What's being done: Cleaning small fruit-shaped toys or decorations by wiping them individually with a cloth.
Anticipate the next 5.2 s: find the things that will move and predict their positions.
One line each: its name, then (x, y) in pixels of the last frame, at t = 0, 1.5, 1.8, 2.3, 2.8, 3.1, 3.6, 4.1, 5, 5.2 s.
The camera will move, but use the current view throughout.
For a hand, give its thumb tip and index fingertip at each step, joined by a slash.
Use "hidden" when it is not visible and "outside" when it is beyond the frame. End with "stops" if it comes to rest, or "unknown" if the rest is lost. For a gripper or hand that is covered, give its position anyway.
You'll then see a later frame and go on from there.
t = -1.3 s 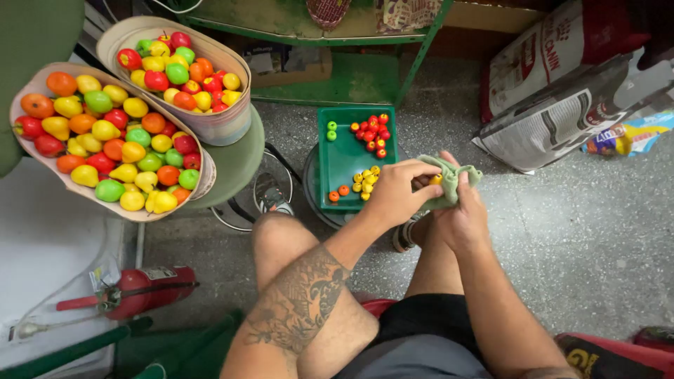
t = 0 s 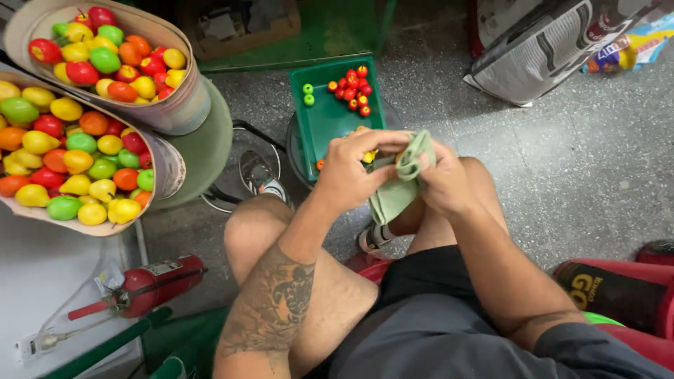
light green cloth: (403, 179) (432, 270) (436, 280) (439, 280) (433, 276) (436, 288) (439, 287) stops
small yellow toy fruit: (399, 159) (421, 258) (426, 269) (433, 278) (422, 272) (424, 284) (423, 274) (428, 278) (429, 280) (431, 282)
left hand: (414, 170)/(413, 139) (437, 271)/(431, 243) (448, 292)/(432, 265) (461, 309)/(446, 257) (437, 299)/(432, 276) (440, 301)/(433, 280) (438, 292)/(429, 264) (444, 301)/(438, 282) (451, 297)/(439, 279) (444, 294)/(444, 278)
right hand: (408, 149)/(396, 140) (424, 262)/(415, 233) (437, 248)/(424, 240) (445, 248)/(428, 246) (431, 246)/(426, 243) (438, 264)/(416, 245) (431, 261)/(421, 253) (441, 250)/(425, 240) (441, 256)/(425, 253) (438, 257)/(426, 250)

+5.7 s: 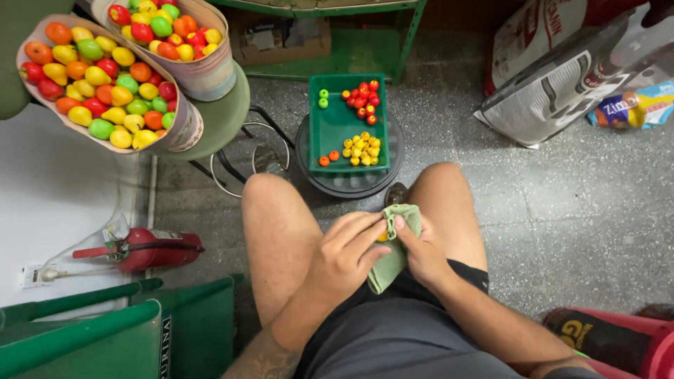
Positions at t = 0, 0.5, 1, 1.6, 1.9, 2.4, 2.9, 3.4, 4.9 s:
light green cloth: (394, 248) (390, 242) (394, 231) (382, 208) (378, 199) (387, 206) stops
small yellow toy fruit: (382, 235) (378, 228) (384, 217) (370, 192) (367, 182) (373, 185) (373, 187) (379, 186) (385, 189)
left hand: (392, 245)/(388, 221) (388, 231)/(384, 215) (391, 218)/(389, 203) (374, 192)/(377, 179) (372, 185)/(370, 171) (376, 186)/(377, 161) (383, 194)/(375, 176) (377, 185)/(384, 172) (383, 199)/(375, 179)
right hand: (398, 216)/(391, 220) (390, 217)/(385, 212) (404, 200)/(397, 198) (384, 180)/(384, 190) (376, 171)/(378, 180) (389, 179)/(389, 187) (386, 179)/(386, 188) (393, 177)/(392, 187) (399, 185)/(388, 178)

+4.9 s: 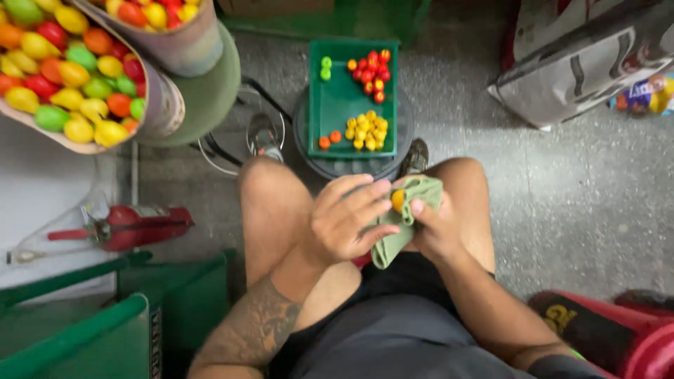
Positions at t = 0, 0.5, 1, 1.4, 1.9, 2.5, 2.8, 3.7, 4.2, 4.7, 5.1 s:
light green cloth: (403, 219) (420, 204) (410, 207) (399, 205) (396, 205) (391, 201) (390, 201) (392, 205) (395, 206) (393, 216) (389, 213)
small yellow toy fruit: (398, 199) (405, 194) hidden hidden hidden hidden hidden hidden hidden (386, 192) (379, 194)
left hand: (401, 227)/(393, 204) (405, 254)/(377, 221) (404, 254)/(376, 222) (406, 251)/(378, 223) (403, 243)/(371, 221) (409, 232)/(374, 218) (404, 225)/(369, 212) (365, 184)/(360, 191) (360, 190)/(357, 192) (386, 201)/(385, 188) (386, 201)/(383, 185)
right hand: (416, 198)/(401, 185) (404, 206)/(407, 177) (383, 215)/(391, 185) (371, 213)/(383, 188) (371, 215)/(382, 190) (367, 214)/(385, 198) (374, 215)/(386, 198) (372, 214)/(381, 191) (376, 208)/(383, 185) (402, 180)/(400, 192) (394, 183)/(395, 191)

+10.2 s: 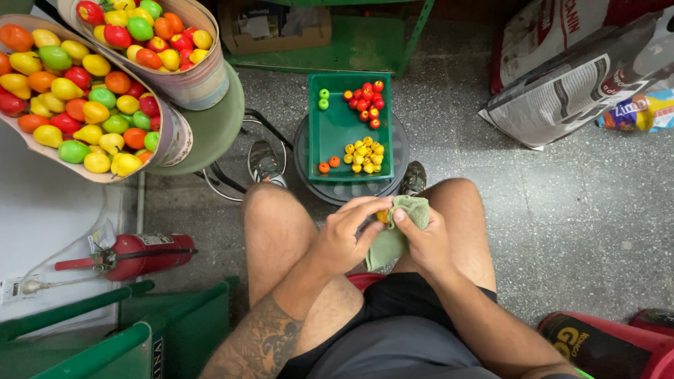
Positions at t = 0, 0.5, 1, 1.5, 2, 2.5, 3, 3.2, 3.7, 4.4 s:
left hand: (384, 221)/(392, 204) (388, 221)/(391, 207) (384, 217)/(392, 205) (384, 218)/(389, 204) (386, 222)/(387, 211) (387, 222)/(385, 212) (388, 226)/(386, 209) (385, 223)/(384, 206) (377, 211)/(382, 198) (383, 215)/(374, 206)
right hand: (394, 206)/(397, 210) (395, 204)/(396, 211) (391, 205)/(394, 210) (395, 202)/(394, 211) (390, 205)/(389, 211) (378, 211)/(385, 212) (379, 212)/(385, 217) (385, 208)/(386, 215) (388, 203)/(385, 205) (377, 229)/(388, 201)

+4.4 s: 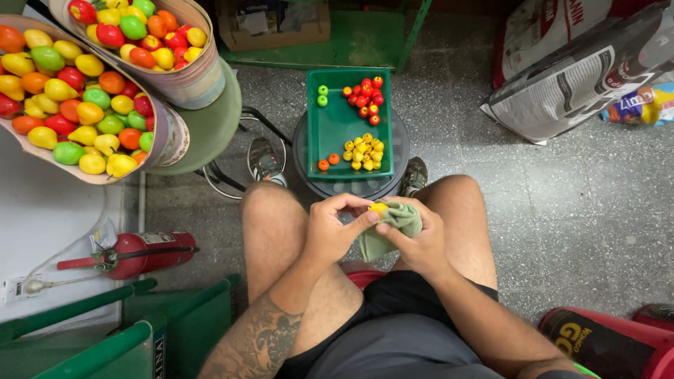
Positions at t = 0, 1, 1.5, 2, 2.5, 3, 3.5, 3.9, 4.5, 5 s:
light green cloth: (390, 227) (395, 236) (390, 230) (400, 239) (402, 240) (398, 244) (390, 239) (392, 245) (398, 228) (379, 220)
small yellow toy fruit: (378, 210) (377, 223) (380, 211) (393, 216) (399, 224) (393, 226) (383, 219) (384, 227) (391, 207) (362, 140)
left hand: (381, 214)/(372, 205) (375, 216)/(375, 220) (382, 213)/(377, 201) (402, 225)/(402, 208) (401, 232)/(411, 218) (394, 239)/(397, 214) (380, 225)/(392, 194) (403, 253)/(392, 201) (393, 214)/(394, 195) (362, 148)/(360, 132)
right hand: (375, 227)/(386, 200) (373, 238)/(381, 215) (381, 219)/(380, 202) (403, 206)/(402, 210) (407, 211)/(404, 209) (403, 214)/(401, 212) (392, 206)/(390, 209) (393, 220)/(386, 216) (394, 196)/(393, 199) (362, 210)/(366, 206)

